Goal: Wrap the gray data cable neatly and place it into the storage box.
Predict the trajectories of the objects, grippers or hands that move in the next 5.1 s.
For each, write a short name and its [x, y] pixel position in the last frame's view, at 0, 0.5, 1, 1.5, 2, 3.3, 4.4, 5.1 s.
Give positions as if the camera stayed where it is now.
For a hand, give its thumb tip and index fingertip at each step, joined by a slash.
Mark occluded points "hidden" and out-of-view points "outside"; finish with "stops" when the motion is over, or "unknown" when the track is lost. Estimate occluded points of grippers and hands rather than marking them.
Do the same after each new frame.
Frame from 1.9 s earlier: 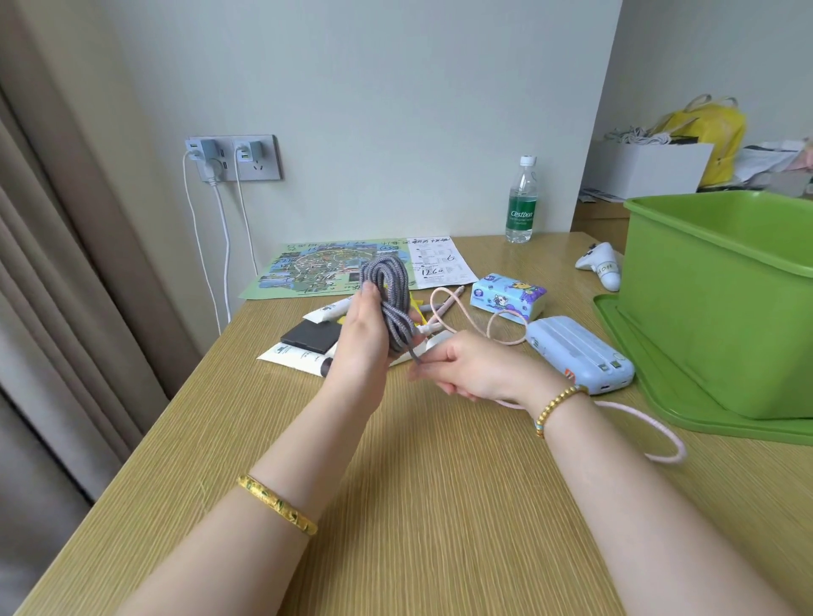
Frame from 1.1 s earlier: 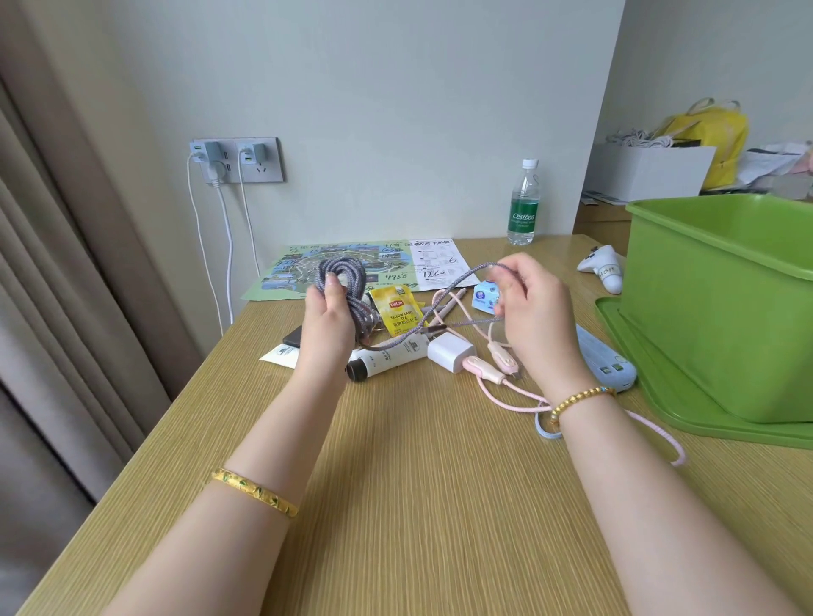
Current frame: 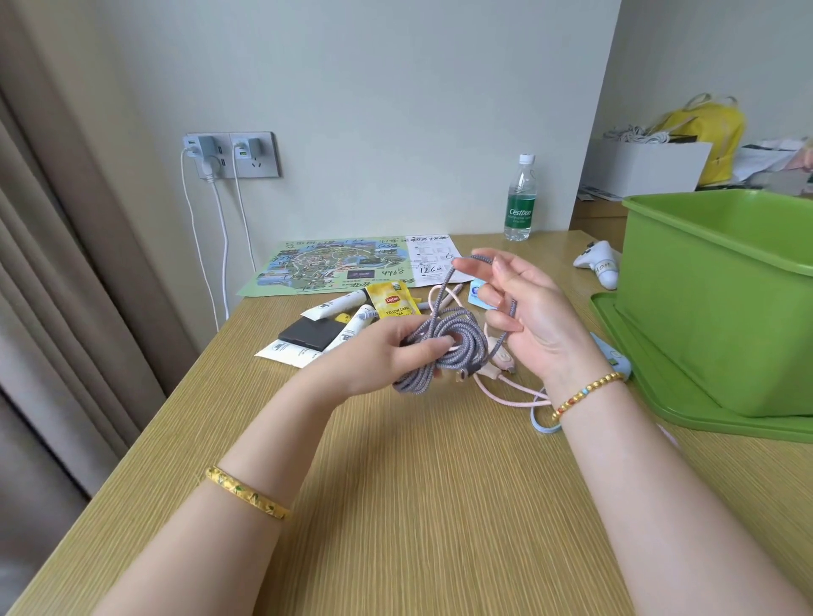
gray braided data cable: [447, 345] [434, 308] [366, 291] [414, 319] [458, 334] [406, 286] [438, 318] [420, 313]
left hand: [450, 337]/[458, 348] [434, 294]/[443, 333] [360, 279]/[356, 297] [418, 346]/[419, 320] [456, 337]/[462, 340] [395, 290]/[403, 283] [462, 339]/[428, 306] [414, 299]/[429, 310]
right hand: [490, 261]/[475, 256] [464, 290]/[452, 295] [422, 325]/[392, 321] [413, 322]/[417, 348] [476, 266]/[471, 267] [422, 309]/[414, 331] [434, 305]/[448, 312] [443, 304]/[428, 288]

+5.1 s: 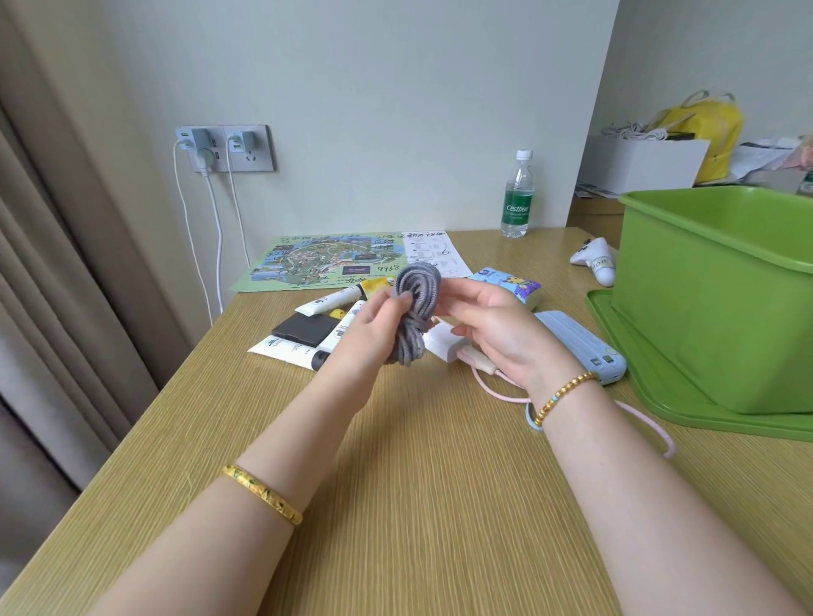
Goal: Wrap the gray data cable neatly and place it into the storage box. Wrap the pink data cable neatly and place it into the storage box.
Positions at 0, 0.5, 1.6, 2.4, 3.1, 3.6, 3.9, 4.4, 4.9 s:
gray braided data cable: [414, 309] [414, 329] [405, 341] [438, 329] [630, 155] [760, 246] hidden hidden hidden
pink data cable with white charger: [474, 357] [474, 357] [474, 357] [474, 357] [474, 357] [474, 357] [474, 357] [465, 335] [479, 317]
left hand: [409, 295]/[424, 306] [396, 280]/[439, 306] [417, 311]/[428, 325] [442, 317]/[450, 304] [575, 189]/[590, 201] [570, 296]/[572, 296] [482, 314]/[492, 306] [422, 348]/[420, 329] [424, 338]/[414, 296]
right hand: [437, 300]/[422, 284] [434, 294]/[436, 296] [418, 301]/[413, 281] [455, 278]/[447, 276] [654, 158]/[634, 172] [748, 231]/[789, 239] [622, 203]/[599, 213] [462, 342]/[480, 329] [483, 326]/[490, 322]

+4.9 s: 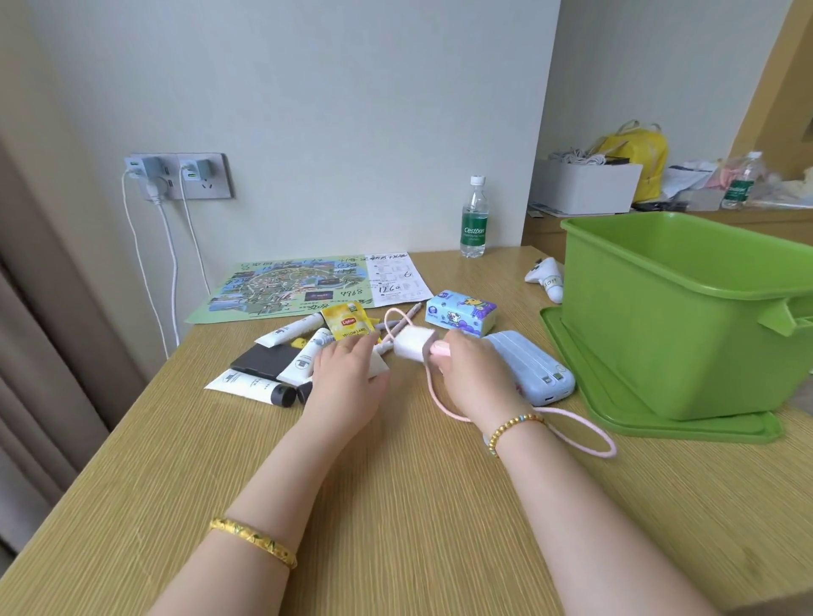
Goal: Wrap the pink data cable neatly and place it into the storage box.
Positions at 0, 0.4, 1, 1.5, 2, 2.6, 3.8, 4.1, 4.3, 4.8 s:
pink data cable with white charger: [429, 348] [403, 325] [358, 308] [385, 323] [386, 343] [373, 349] [367, 340] [391, 371] [407, 388] [377, 340]
left hand: [385, 365]/[374, 324] [380, 339]/[369, 313] [347, 311]/[351, 323] [375, 331]/[362, 331] [384, 316]/[389, 342] [374, 322]/[387, 351] [359, 320]/[368, 333] [393, 362]/[394, 379] [415, 390]/[405, 395] [357, 325]/[368, 322]
right hand: [441, 350]/[448, 345] [405, 324]/[397, 314] [437, 316]/[424, 328] [434, 303]/[407, 304] [396, 352]/[366, 341] [396, 350]/[405, 356] [389, 359]/[387, 378] [402, 353]/[405, 363] [410, 344]/[418, 364] [403, 343]/[386, 337]

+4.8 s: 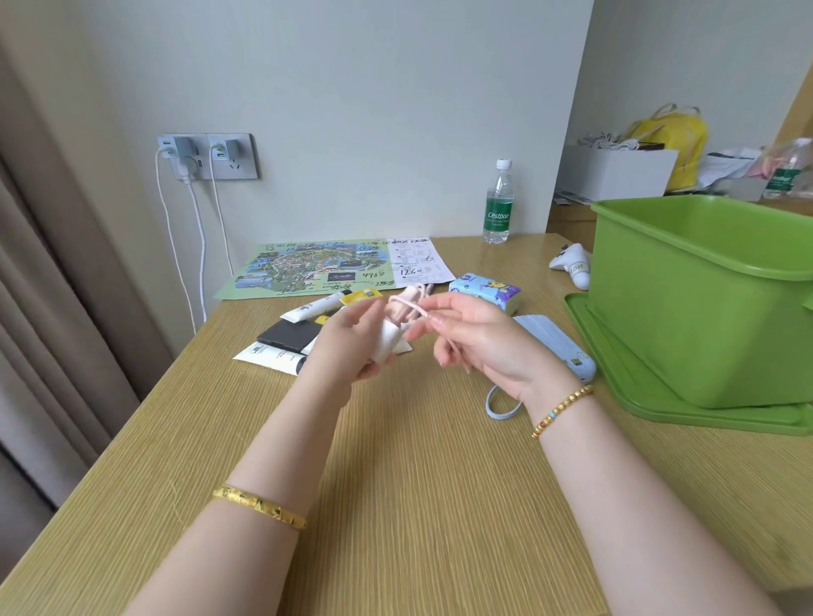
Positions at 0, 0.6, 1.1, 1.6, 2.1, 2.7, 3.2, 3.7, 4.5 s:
pink data cable with white charger: [399, 320] [390, 321] [410, 341] [406, 317] [396, 325] [376, 305] [421, 379] [404, 336] [388, 318]
left hand: [382, 299]/[393, 297] [384, 307]/[393, 314] [413, 327]/[413, 331] [401, 307]/[390, 304] [387, 286]/[413, 309] [364, 270]/[385, 294] [434, 366]/[428, 374] [402, 306]/[420, 322] [393, 279]/[400, 313]
right hand: [428, 318]/[412, 312] [413, 346]/[395, 361] [429, 311]/[467, 331] [425, 325]/[396, 307] [418, 332]/[380, 318] [424, 315]/[421, 333] [416, 331]/[442, 335] [429, 315]/[405, 307] [415, 318]/[440, 343]

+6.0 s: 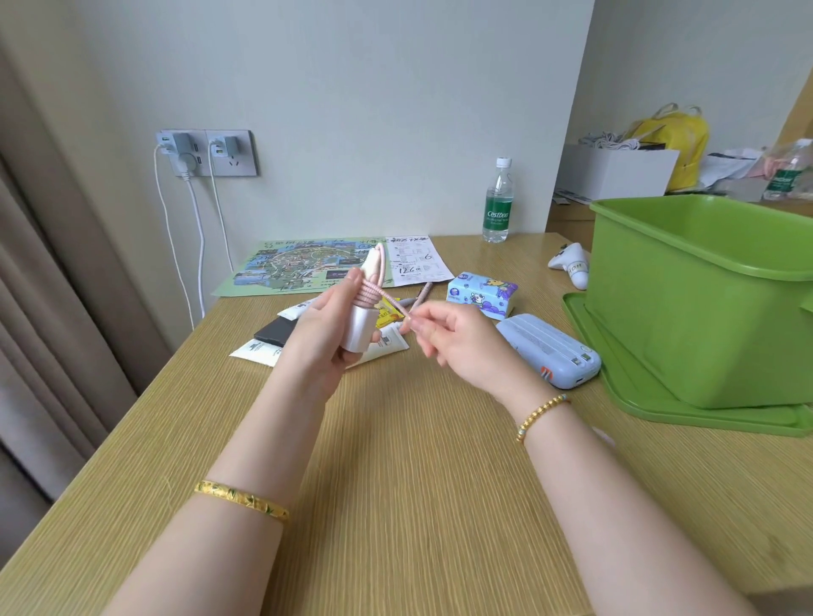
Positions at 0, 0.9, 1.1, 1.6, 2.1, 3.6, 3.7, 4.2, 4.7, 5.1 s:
pink data cable with white charger: [367, 302] [394, 341] [392, 344] [378, 312] [384, 318] [348, 293] [350, 291] [405, 364] [389, 323] [363, 303]
left hand: [359, 265]/[380, 291] [412, 333]/[396, 341] [397, 315]/[412, 329] [366, 287]/[381, 307] [385, 279]/[402, 308] [331, 268]/[351, 293] [335, 261]/[357, 284] [421, 344]/[415, 340] [384, 298]/[392, 305] [340, 282]/[372, 298]
right hand: [409, 315]/[401, 333] [416, 322]/[397, 329] [410, 323]/[386, 308] [397, 324]/[385, 319] [415, 331]/[436, 352] [403, 321]/[403, 345] [407, 317]/[416, 344] [418, 320]/[433, 323] [422, 309]/[402, 290] [414, 321]/[397, 325]

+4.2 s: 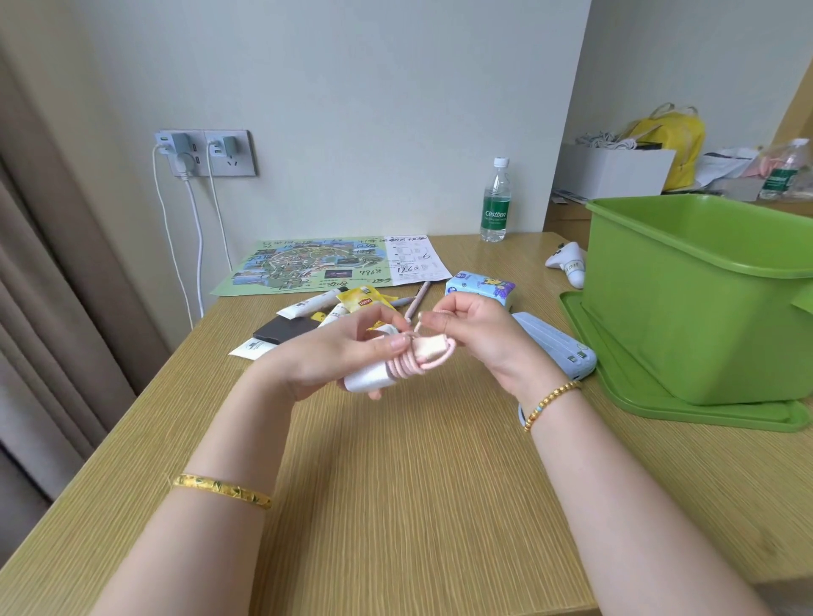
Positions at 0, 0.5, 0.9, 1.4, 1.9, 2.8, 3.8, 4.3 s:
pink data cable with white charger: [403, 362] [387, 322] [361, 302] [395, 320] [422, 352] [413, 329] [398, 313] [417, 316]
left hand: [418, 342]/[412, 338] [382, 296]/[390, 304] [338, 281]/[370, 297] [393, 287]/[405, 307] [425, 331]/[413, 347] [406, 305]/[434, 323] [400, 296]/[394, 303] [431, 323]/[399, 303]
right hand: [416, 318]/[431, 321] [419, 307]/[400, 288] [412, 319]/[395, 323] [428, 313]/[423, 319] [442, 297]/[432, 281] [460, 274]/[450, 280] [428, 297]/[433, 292] [437, 297]/[427, 310]

